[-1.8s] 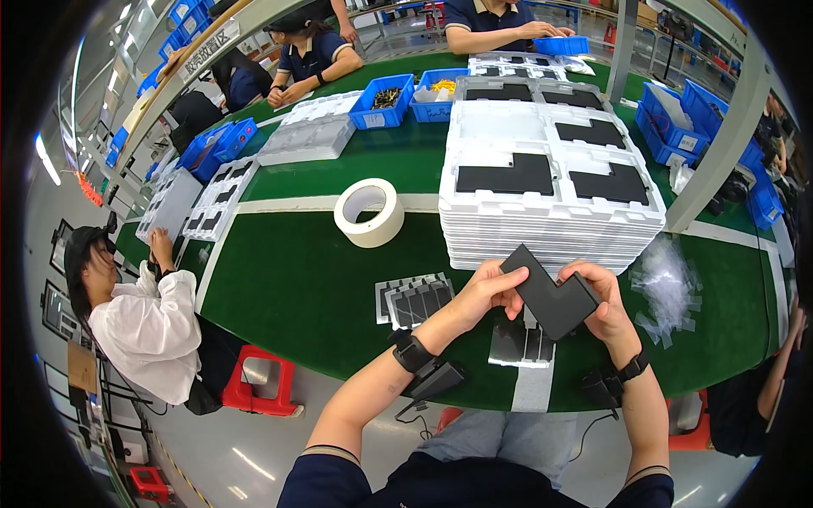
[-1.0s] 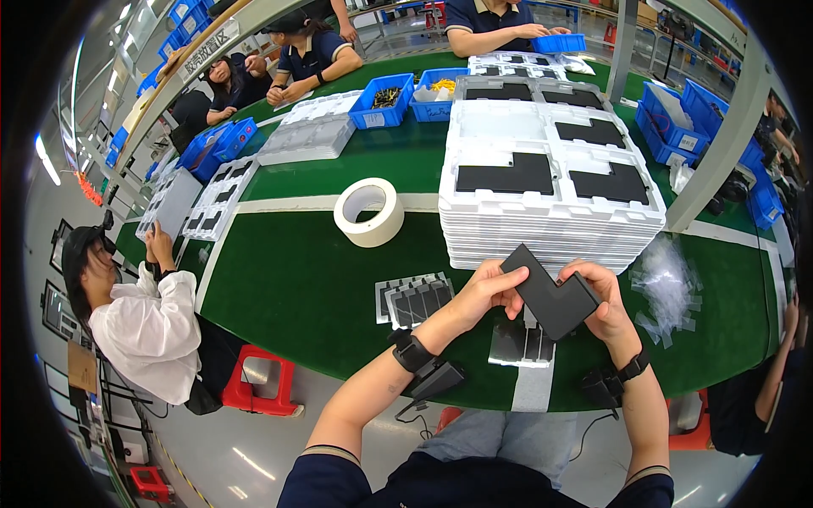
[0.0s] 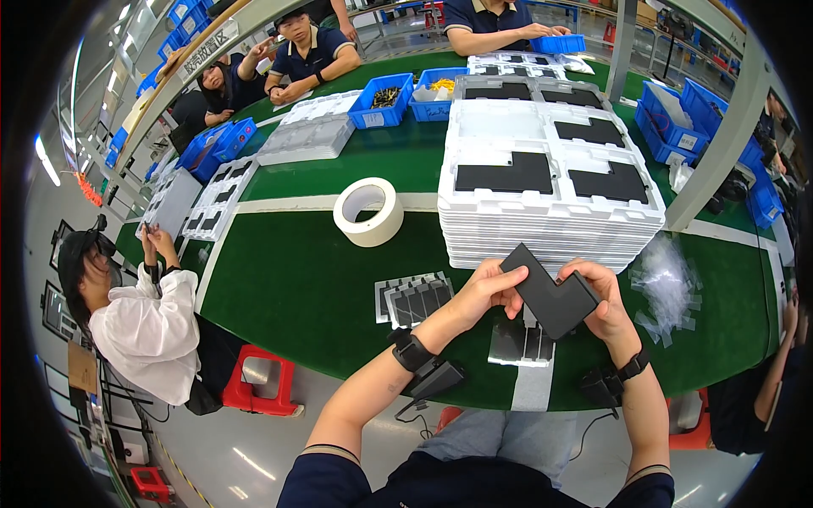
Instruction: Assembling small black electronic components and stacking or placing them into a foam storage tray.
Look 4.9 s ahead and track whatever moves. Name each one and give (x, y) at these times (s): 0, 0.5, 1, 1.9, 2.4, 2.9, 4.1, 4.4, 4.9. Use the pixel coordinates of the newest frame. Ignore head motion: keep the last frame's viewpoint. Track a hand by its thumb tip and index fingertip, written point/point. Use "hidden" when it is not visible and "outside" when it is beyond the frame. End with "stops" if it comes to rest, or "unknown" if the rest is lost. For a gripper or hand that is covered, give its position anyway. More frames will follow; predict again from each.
black L-shaped battery: (553, 297) (551, 296) (577, 303) (577, 323) (572, 321) (571, 322) (542, 312) (534, 304) (535, 301)
clear film sheet with black stickers: (521, 343) (521, 343) (521, 343) (532, 342) (531, 342) (530, 343) (537, 276) (526, 280) (535, 260)
left hand: (523, 265)/(525, 288) (522, 264)/(524, 288) (530, 295)/(513, 310) (526, 344)/(533, 326) unknown

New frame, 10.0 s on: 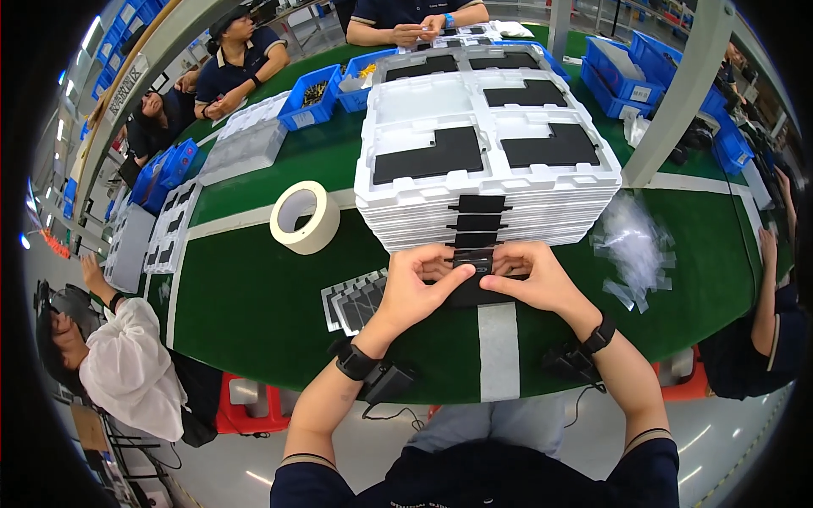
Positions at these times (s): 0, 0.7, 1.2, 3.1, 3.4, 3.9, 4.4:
black L-shaped battery: (478, 290) (482, 284) (481, 278) (462, 252) (480, 265) (489, 277) (483, 286)
clear film sheet with black stickers: (476, 229) (485, 220) (486, 234) (458, 333) stops
left hand: (465, 272)/(460, 262) (458, 261)/(460, 249) (459, 265)/(457, 258) (446, 254)/(436, 244) (458, 261)/(453, 245) (467, 271)/(467, 255) (467, 273)/(471, 260)
right hand: (484, 276)/(489, 268) (488, 273)/(498, 275) (485, 272)/(500, 270) (498, 312)/(509, 307) (497, 264)/(504, 230) (494, 271)/(493, 243) (491, 276)/(475, 242)

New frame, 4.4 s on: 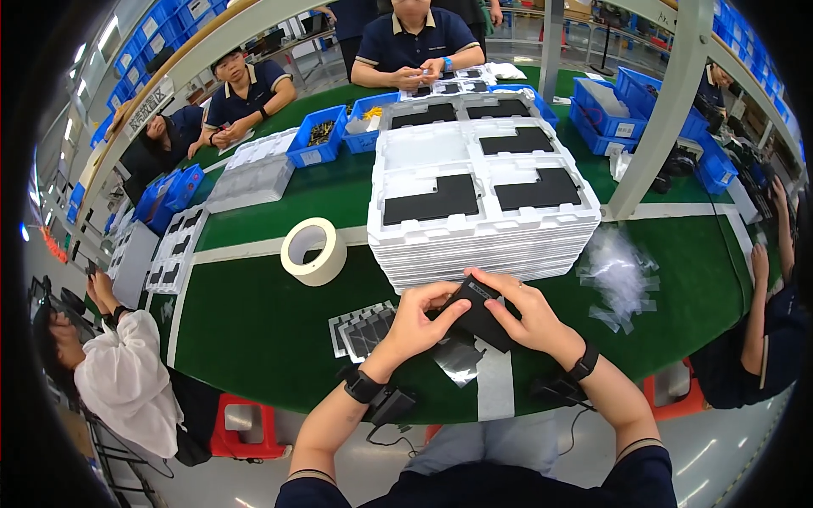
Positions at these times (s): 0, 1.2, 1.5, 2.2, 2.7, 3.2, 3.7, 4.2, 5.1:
black L-shaped battery: (480, 315) (486, 326) (478, 338) (485, 309) (475, 300) (474, 298) (469, 303) (470, 297) (431, 139)
left hand: (466, 304)/(469, 292) (475, 309)/(476, 303) (477, 315)/(473, 314) (477, 303)/(490, 289) (472, 299)/(476, 291) (470, 295)/(469, 299) (465, 300)/(463, 303) (465, 297)/(467, 296) (397, 127)/(402, 144)
right hand: (487, 306)/(473, 276) (492, 288)/(495, 301) (488, 297)/(502, 315) (498, 308)/(497, 289) (501, 295)/(496, 264) (503, 292)/(499, 268) (498, 298)/(494, 271) (498, 290)/(505, 262) (508, 276)/(496, 278)

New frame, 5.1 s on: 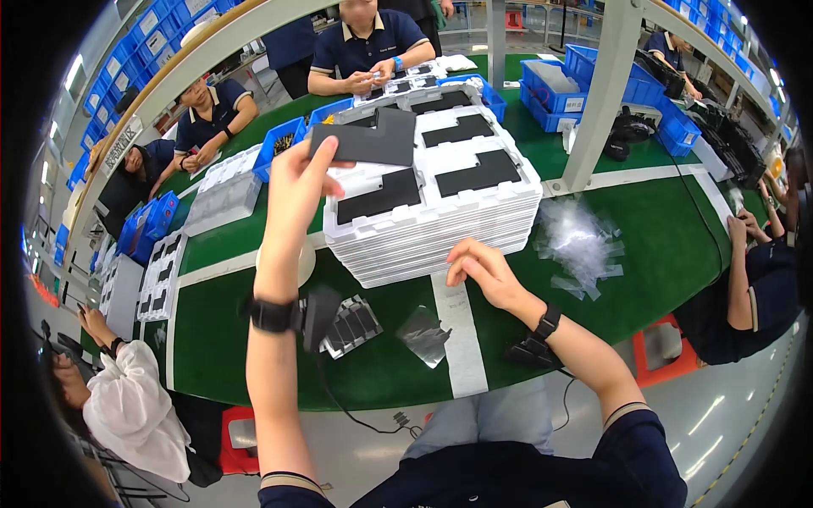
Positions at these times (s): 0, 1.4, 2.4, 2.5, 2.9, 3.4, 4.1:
clear film sheet with black stickers: (424, 337) (424, 337) (438, 297) (438, 294) (442, 287) (435, 297) (427, 283)
left hand: (335, 137)/(343, 151) (416, 233)/(407, 218) (439, 307)/(424, 298) (435, 304)/(420, 296) (431, 294)/(412, 290) (434, 298)/(422, 297) (427, 286)/(427, 276)
right hand: (460, 259)/(450, 262) (442, 278)/(445, 280) (446, 268)/(446, 265) (444, 270)/(443, 260) (447, 270)/(443, 257) (442, 277)/(444, 271) (437, 283)/(439, 263)

